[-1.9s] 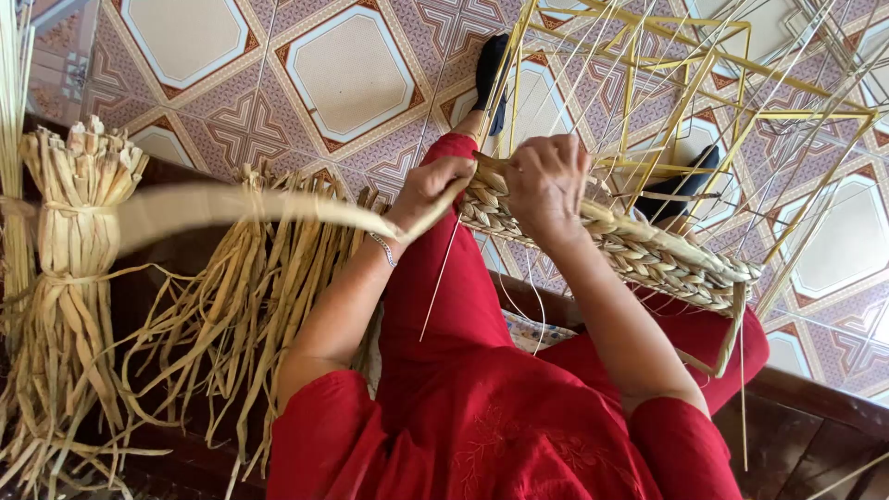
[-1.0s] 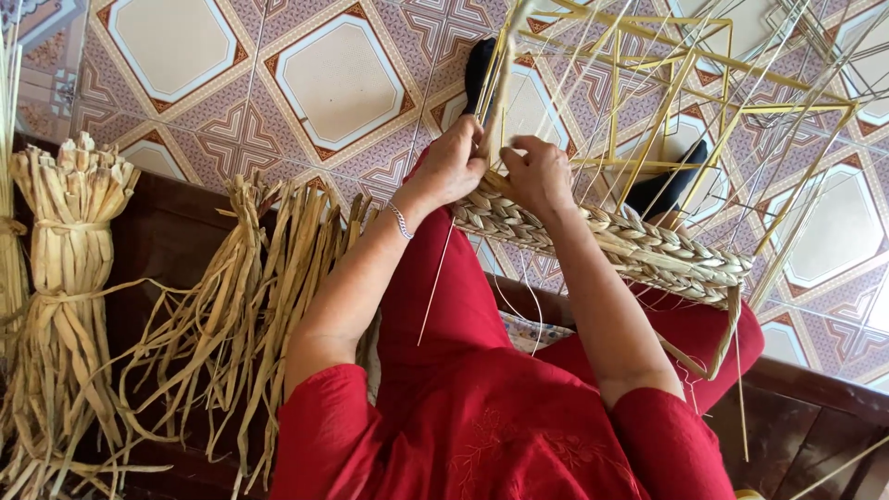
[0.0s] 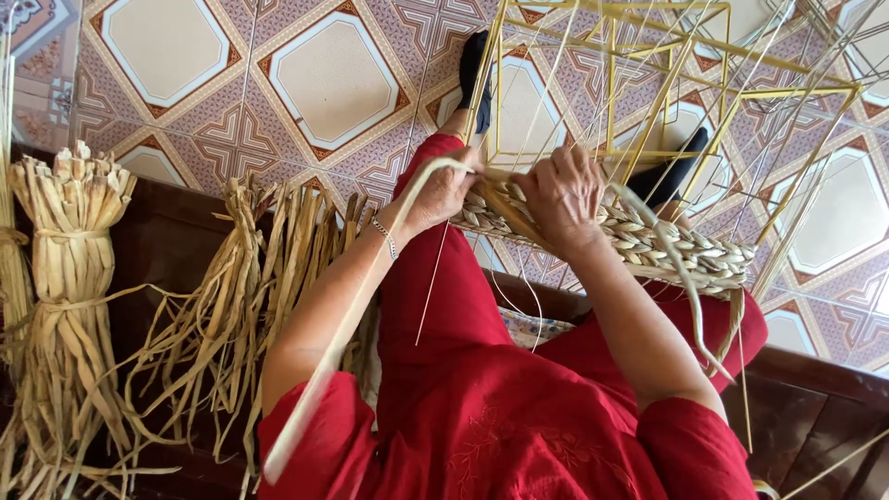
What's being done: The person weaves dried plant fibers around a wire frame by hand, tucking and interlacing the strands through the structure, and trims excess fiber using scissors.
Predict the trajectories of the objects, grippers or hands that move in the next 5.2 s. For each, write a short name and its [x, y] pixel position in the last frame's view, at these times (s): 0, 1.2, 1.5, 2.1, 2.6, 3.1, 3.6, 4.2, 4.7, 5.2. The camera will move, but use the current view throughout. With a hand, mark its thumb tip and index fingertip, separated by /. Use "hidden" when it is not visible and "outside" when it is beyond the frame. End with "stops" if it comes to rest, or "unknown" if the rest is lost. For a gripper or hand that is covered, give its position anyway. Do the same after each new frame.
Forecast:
long dried fiber strand: [354, 306] [729, 139] [705, 187] [699, 267] [707, 271] [703, 235] [606, 304] [605, 313] [625, 210] [751, 165]
dried fiber strand: [667, 250] [671, 211] [659, 220] [658, 250] [659, 255] [641, 167] [701, 174] [609, 239] [609, 279] [609, 318]
left hand: [477, 174]/[477, 164] [509, 194]/[504, 188] [523, 149]/[519, 155] [503, 156]/[497, 137] [523, 154]/[524, 159] [516, 209]/[506, 191] [518, 184]/[519, 170] [517, 160]/[522, 119] [537, 166]/[548, 172] [553, 199]/[551, 165]
right hand: [511, 179]/[538, 180] [571, 143]/[613, 138] [611, 183]/[645, 204] [533, 188]/[556, 191] [537, 217]/[537, 191] [573, 161]/[574, 171] [550, 189]/[559, 159] [548, 191]/[556, 196] [606, 190]/[607, 190] [591, 164]/[622, 163]

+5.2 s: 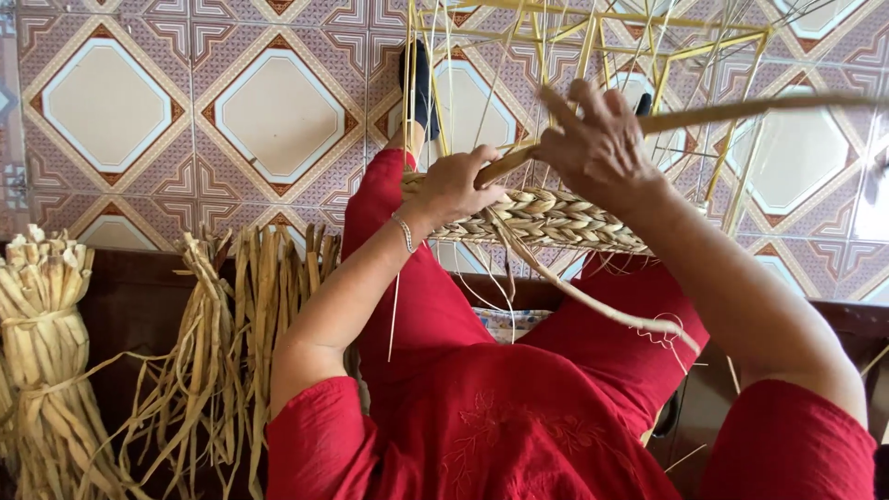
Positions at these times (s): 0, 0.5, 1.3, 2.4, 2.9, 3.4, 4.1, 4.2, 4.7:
long dried fiber strand: [681, 119] [623, 185] [628, 217] [597, 235] [640, 231] [645, 246] [627, 206] [675, 184] [720, 140]
dried fiber strand: [583, 296] [576, 281] [581, 249] [673, 146] [615, 173] [605, 224] [602, 241] [601, 243] [599, 254]
left hand: [507, 190]/[497, 158] [455, 126]/[478, 151] [479, 151]/[472, 103] [524, 193]/[500, 186] [494, 176]/[497, 176] [494, 149]/[495, 133] [517, 156]/[527, 159] [502, 176]/[520, 175] [524, 210]/[504, 196]
right hand: [528, 149]/[557, 143] [604, 181]/[614, 187] [521, 179]/[533, 182] [534, 169]/[560, 184] [511, 191]/[520, 168] [541, 193]/[550, 189] [575, 200]/[595, 205] [589, 169]/[603, 171] [578, 170]/[632, 174]

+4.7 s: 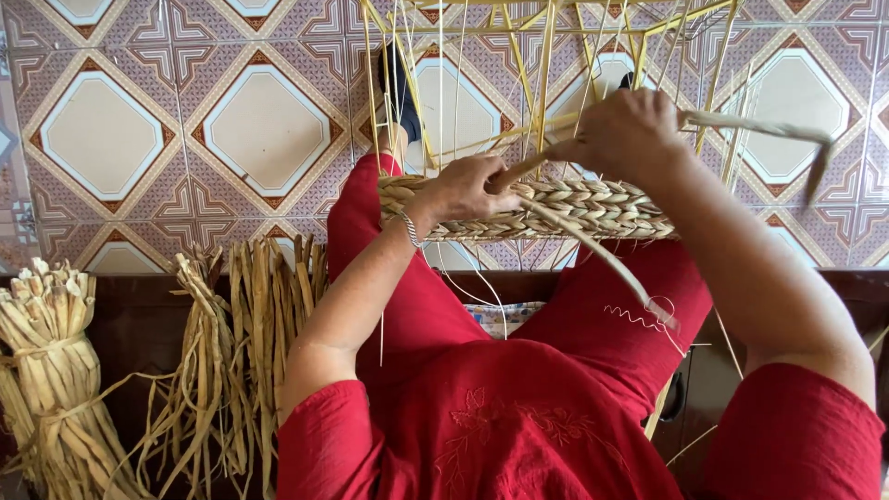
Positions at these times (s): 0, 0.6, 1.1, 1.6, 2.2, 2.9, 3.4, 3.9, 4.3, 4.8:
yellow wire basket frame with woven band: [542, 122] [541, 121] [539, 121] [540, 121] [539, 124] [536, 121] [530, 120] [526, 121] [518, 122] [514, 125]
long dried fiber strand: [702, 119] [690, 185] [632, 223] [661, 245] [677, 220] [610, 237] [622, 254] [677, 116] [540, 103] [511, 67]
dried fiber strand: [590, 246] [578, 226] [596, 243] [585, 208] [640, 133] [635, 169] [611, 200] [600, 216] [590, 219] [566, 231]
left hand: [511, 208]/[490, 196] [497, 180]/[495, 177] [487, 148]/[486, 141] [499, 125]/[489, 92] [513, 201]/[507, 187] [511, 178]/[507, 175] [498, 140]/[498, 144] [494, 129]/[485, 123] [514, 150]/[509, 149] [496, 180]/[492, 183]
right hand: [561, 163]/[616, 162] [505, 180]/[531, 169] [551, 184]/[550, 178] [541, 196]/[552, 203] [550, 145]/[558, 148] [525, 171]/[549, 160] [554, 202]/[546, 171] [563, 160]/[557, 165] [552, 169]/[553, 149] [521, 138]/[511, 128]

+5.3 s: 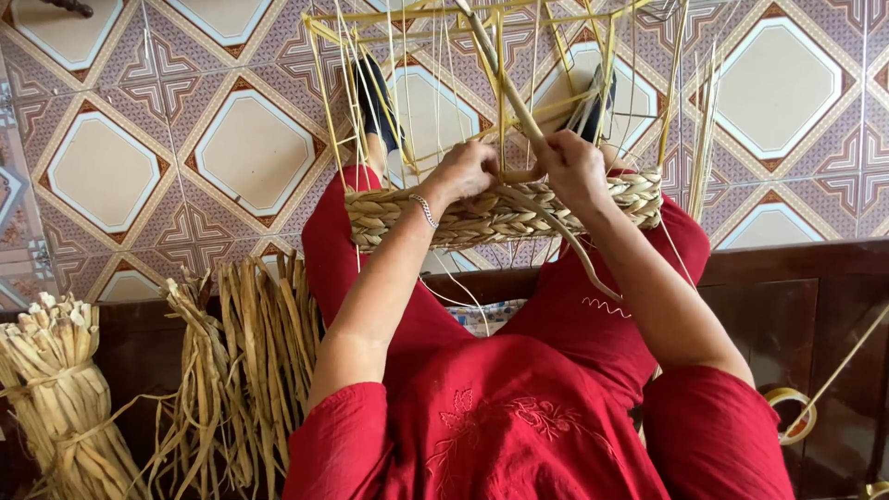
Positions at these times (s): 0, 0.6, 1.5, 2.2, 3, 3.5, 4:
yellow wire basket frame with woven band: [497, 128] [491, 134] stops
long dried fiber strand: [511, 94] [501, 74] [561, 148] [691, 183] [668, 200] [671, 190] [659, 173]
dried fiber strand: [563, 231] [566, 239] [567, 236] [567, 230] [594, 162] [590, 176] [611, 156]
left hand: [489, 181]/[495, 178] [502, 169]/[483, 178] [498, 163]/[484, 174] [514, 154]/[505, 166] [505, 180]/[513, 184] [522, 175]/[525, 164] [510, 163]/[508, 164]
right hand: [539, 145]/[540, 145] [540, 166]/[530, 162] [622, 214]/[602, 210] [579, 215]/[570, 207] [531, 180]/[561, 165] [546, 175]/[549, 176] [536, 236]/[537, 225]

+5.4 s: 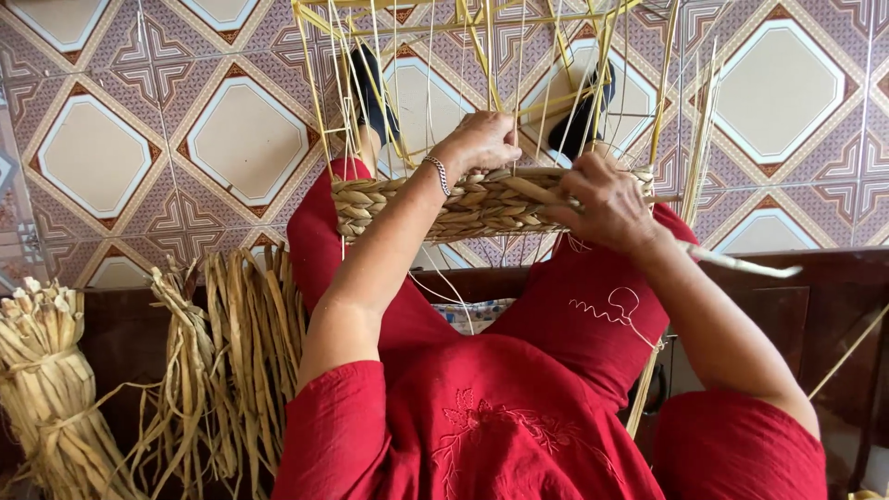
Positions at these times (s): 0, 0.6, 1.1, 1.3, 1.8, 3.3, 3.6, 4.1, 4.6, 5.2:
yellow wire basket frame with woven band: [489, 117] [501, 118] [496, 117] [470, 124] [462, 120] [495, 143] [496, 141] [478, 135] [481, 140] [478, 145]
long dried fiber strand: [667, 243] [644, 218] [630, 226] [604, 223] [611, 223] [687, 234] [687, 241] [690, 237] hidden hidden
dried fiber strand: [597, 194] [601, 192] [584, 199] [566, 199] [568, 197] [641, 205] [637, 187] hidden hidden hidden
dried fiber strand: hidden hidden hidden hidden [257, 346] [439, 280] [438, 221] [649, 204] [647, 162] [754, 180]
left hand: [508, 154]/[503, 150] [533, 151]/[522, 153] [264, 232]/[264, 227] [217, 275]/[217, 274] [259, 301]/[258, 297] [497, 189]/[500, 186] [510, 180]/[507, 168] [509, 163]/[517, 169] [521, 191]/[525, 186] [537, 168]/[529, 176]
right hand: [554, 202]/[566, 193] [581, 189]/[593, 186] [543, 194]/[533, 168] [536, 194]/[527, 175] [564, 178]/[540, 174] [522, 180]/[542, 181] [511, 186]/[540, 167] [585, 213]/[597, 212] [568, 142]/[574, 152] [612, 167]/[614, 173]

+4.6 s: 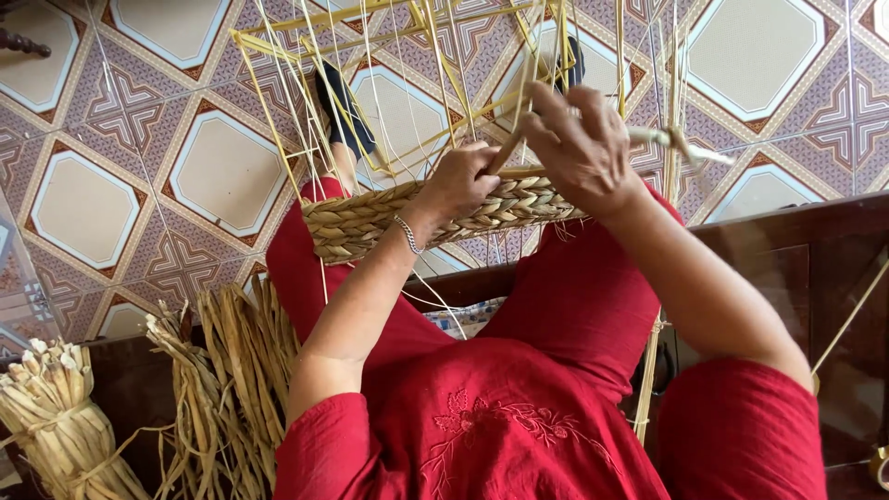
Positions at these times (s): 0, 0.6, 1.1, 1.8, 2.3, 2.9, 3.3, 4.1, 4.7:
yellow wire basket frame with woven band: [451, 131] [447, 135] [444, 131] [443, 132] [444, 137] [443, 133] [439, 133] [435, 140] [436, 140]
dried fiber strand: [611, 132] [721, 138] [617, 242] [636, 215] [671, 109] [663, 137] [628, 259] [690, 80] [694, 176]
left hand: [496, 176]/[500, 171] [506, 151]/[500, 160] [485, 145]/[482, 149] [494, 141]/[501, 144] [502, 193]/[504, 187] [513, 170]/[506, 171] [504, 142]/[500, 131] [529, 202]/[522, 180] [510, 164]/[507, 170]
right hand: [529, 120]/[536, 129] [582, 143]/[586, 148] [535, 183]/[538, 174] [556, 199]/[558, 199] [556, 139]/[554, 144] [520, 175]/[550, 159] [560, 181]/[563, 168] [560, 129]/[572, 128] [541, 165]/[566, 158]

